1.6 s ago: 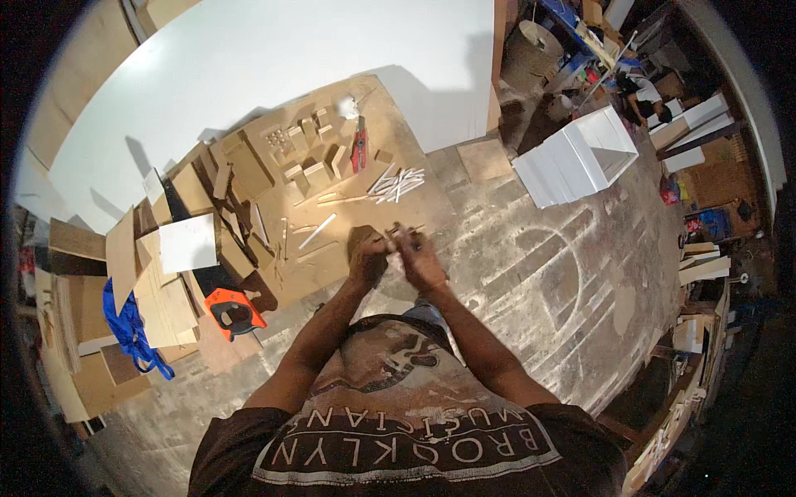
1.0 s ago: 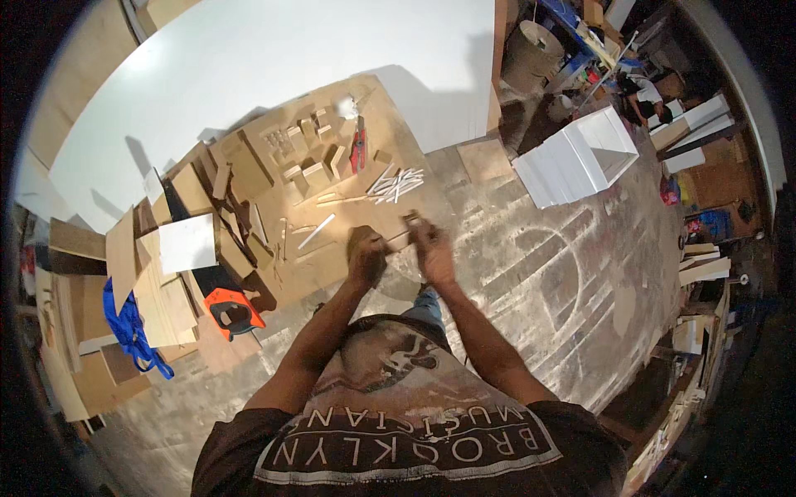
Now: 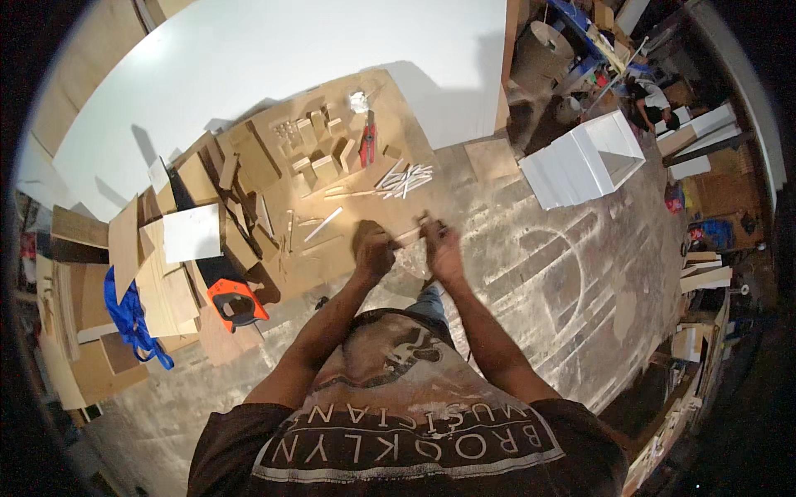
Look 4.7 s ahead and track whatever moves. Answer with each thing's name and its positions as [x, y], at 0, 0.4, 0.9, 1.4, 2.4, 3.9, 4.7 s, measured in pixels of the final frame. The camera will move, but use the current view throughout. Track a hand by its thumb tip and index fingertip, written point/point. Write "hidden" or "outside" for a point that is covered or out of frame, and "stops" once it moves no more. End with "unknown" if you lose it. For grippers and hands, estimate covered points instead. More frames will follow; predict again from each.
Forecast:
small wooden hand plane: [427, 225] [434, 219] [404, 234] [424, 225] [421, 224] [429, 218] [395, 237]
thin wooden stick: [407, 232] [409, 232] [407, 229] [404, 234] [403, 235] [408, 230] [387, 235]
right hand: [430, 239]/[426, 217] [433, 237]/[430, 213] [417, 245]/[409, 226] [423, 243]/[411, 222] [426, 240]/[418, 219] [434, 233]/[431, 212] [412, 249]/[402, 230]

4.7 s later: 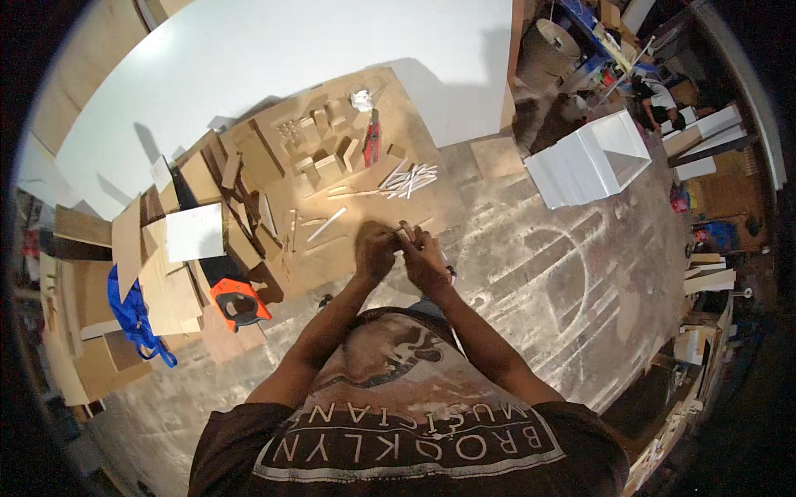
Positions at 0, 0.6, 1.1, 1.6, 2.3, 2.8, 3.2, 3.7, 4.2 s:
small wooden hand plane: [405, 235] [425, 227] [425, 216] [462, 205] [481, 258] [414, 222] [412, 224] [444, 201] [416, 219]
thin wooden stick: [398, 232] [417, 221] [412, 224] [412, 219] [420, 222] [413, 219] [414, 220] [412, 222] [403, 225]
left hand: [396, 245]/[402, 241] [391, 247]/[394, 237] [405, 251]/[400, 233] [395, 241]/[394, 234] [400, 221]/[403, 217] [397, 242]/[398, 231] stops
right hand: [422, 248]/[413, 228] [418, 252]/[419, 220] [431, 234]/[427, 211] [458, 221]/[464, 202] [475, 269]/[484, 253] [411, 242]/[410, 217] [415, 241]/[410, 217] [441, 222]/[439, 201] [422, 236]/[416, 214]

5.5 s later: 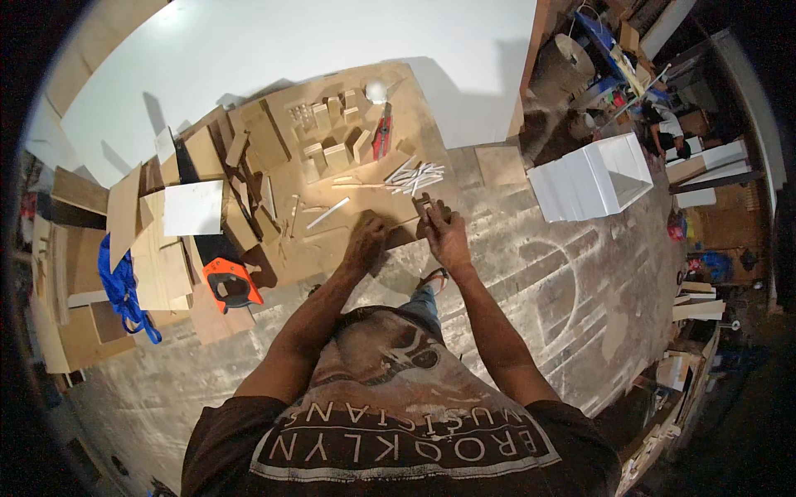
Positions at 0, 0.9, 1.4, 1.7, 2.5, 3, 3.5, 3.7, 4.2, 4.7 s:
small wooden hand plane: [427, 207] [409, 219] [415, 216] [398, 227] [405, 227] [448, 213] [405, 227] [412, 222] [465, 222] [447, 235]
thin wooden stick: [404, 222] [397, 226] [397, 225] [410, 220] [407, 223] [409, 223] [413, 221] [397, 225] [400, 205] [400, 205]
thin pale wooden stick: [328, 212] [328, 212] [328, 212] [328, 212] [328, 212] [328, 212] [328, 212] [328, 212] [328, 212] [354, 206]
left hand: [384, 240]/[387, 232] [385, 237]/[389, 232] [380, 238]/[385, 231] [384, 236]/[388, 231] [382, 245]/[386, 238] [383, 242]/[384, 240] [390, 238]/[391, 235] [389, 236]/[386, 234] [361, 214]/[359, 206] [348, 230]/[347, 223]
right hand: [431, 229]/[432, 205] [417, 234]/[410, 212] [414, 232]/[413, 210] [403, 240]/[397, 217] [412, 240]/[404, 220] [443, 225]/[441, 208] [412, 235]/[404, 216] [408, 237]/[399, 216] [455, 234]/[459, 214] [440, 246]/[446, 230]

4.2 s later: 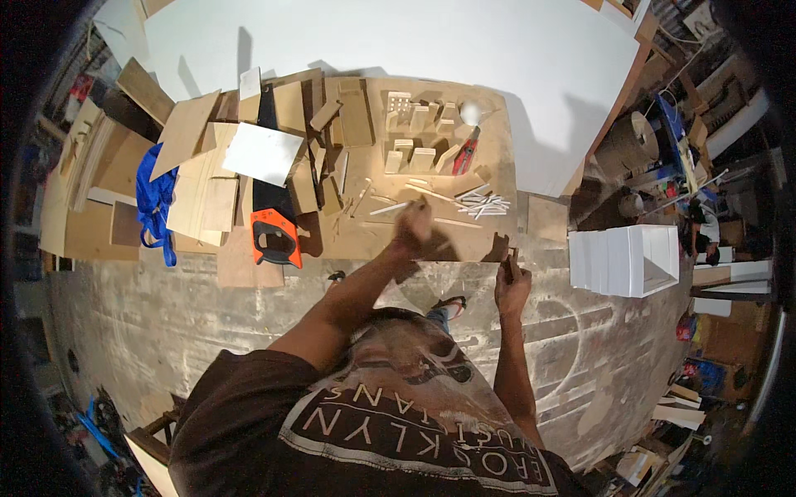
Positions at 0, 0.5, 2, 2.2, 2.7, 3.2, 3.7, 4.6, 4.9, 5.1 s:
small wooden hand plane: [512, 261] [494, 266] [491, 256] [459, 256] [462, 257] [464, 256] [502, 254] [596, 272] [480, 252] [479, 248]
thin pale wooden stick: [389, 207] [420, 210] [468, 254] [470, 254] [466, 253] [467, 254] [468, 260] [457, 250] stops
left hand: [421, 220]/[421, 212] [406, 230]/[407, 223] [451, 264]/[444, 248] [445, 250]/[447, 250] [436, 262]/[449, 258] [438, 263]/[450, 255] [437, 263]/[450, 256] [446, 262]/[446, 251] stops
right hand: [500, 268]/[510, 251] [484, 274]/[495, 261] [477, 271]/[483, 248] [460, 274]/[465, 251] [462, 275]/[464, 252] [466, 272]/[469, 248] [493, 264]/[501, 244] [562, 285]/[572, 272] [469, 267]/[476, 247] [464, 269]/[472, 247]

